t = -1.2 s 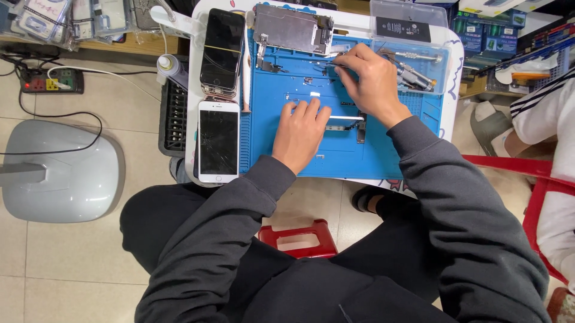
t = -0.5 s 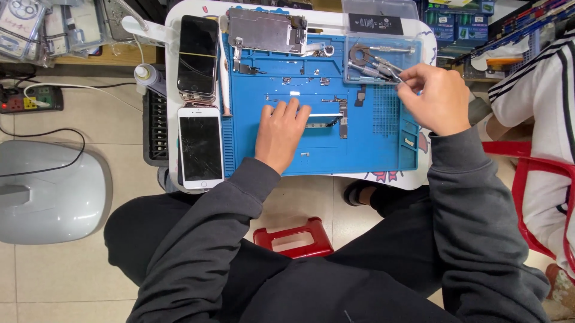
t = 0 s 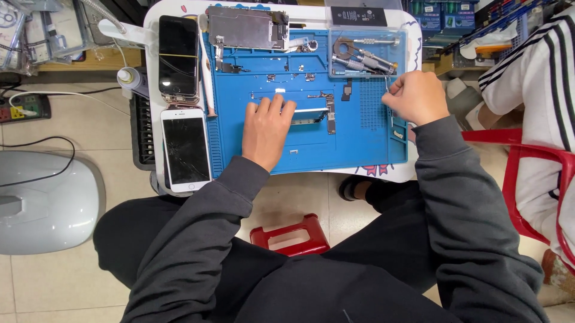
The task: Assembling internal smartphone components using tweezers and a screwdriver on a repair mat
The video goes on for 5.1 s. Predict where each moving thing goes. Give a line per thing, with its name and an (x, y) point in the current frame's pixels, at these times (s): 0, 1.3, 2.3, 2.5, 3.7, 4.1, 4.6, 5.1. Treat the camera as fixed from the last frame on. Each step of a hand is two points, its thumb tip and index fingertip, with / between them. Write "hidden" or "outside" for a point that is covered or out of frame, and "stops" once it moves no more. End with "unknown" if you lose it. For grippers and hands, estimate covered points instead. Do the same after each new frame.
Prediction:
metal tweezers: (389, 94) (375, 99) stops
silver-capped precision screwdriver: hidden (373, 59) (317, 103) (308, 107) (301, 111) stops
left hand: (276, 119)/(288, 109) (265, 119)/(269, 108) (274, 119)/(267, 113) (276, 118)/(269, 108) (280, 126)/(283, 110) stops
right hand: (390, 95)/(394, 95) (381, 60)/(384, 60) (312, 95)/(314, 98) (304, 102)/(304, 103) (297, 110)/(300, 111) stops

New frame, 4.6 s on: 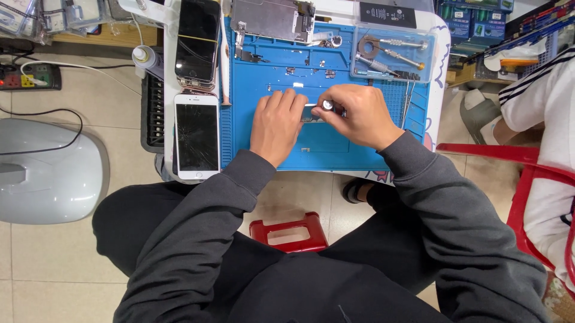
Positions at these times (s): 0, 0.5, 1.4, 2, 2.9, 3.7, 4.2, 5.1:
silver-capped precision screwdriver: (323, 107) (323, 106) (312, 104) (314, 104) (313, 102) (313, 102) (313, 103) (318, 102)
left hand: (296, 122)/(301, 104) (297, 122)/(301, 104) (295, 121)/(300, 104) (289, 113)/(298, 105) (289, 115)/(298, 103) (289, 116)/(299, 104) (290, 116)/(298, 104) (287, 108)/(300, 105)
right hand: (319, 105)/(321, 106) (318, 105)/(321, 106) (316, 103)/(317, 103) (321, 103)/(318, 104) (318, 102)/(320, 106) (320, 103)/(319, 103) (320, 104)/(318, 103) (331, 104)/(320, 100)

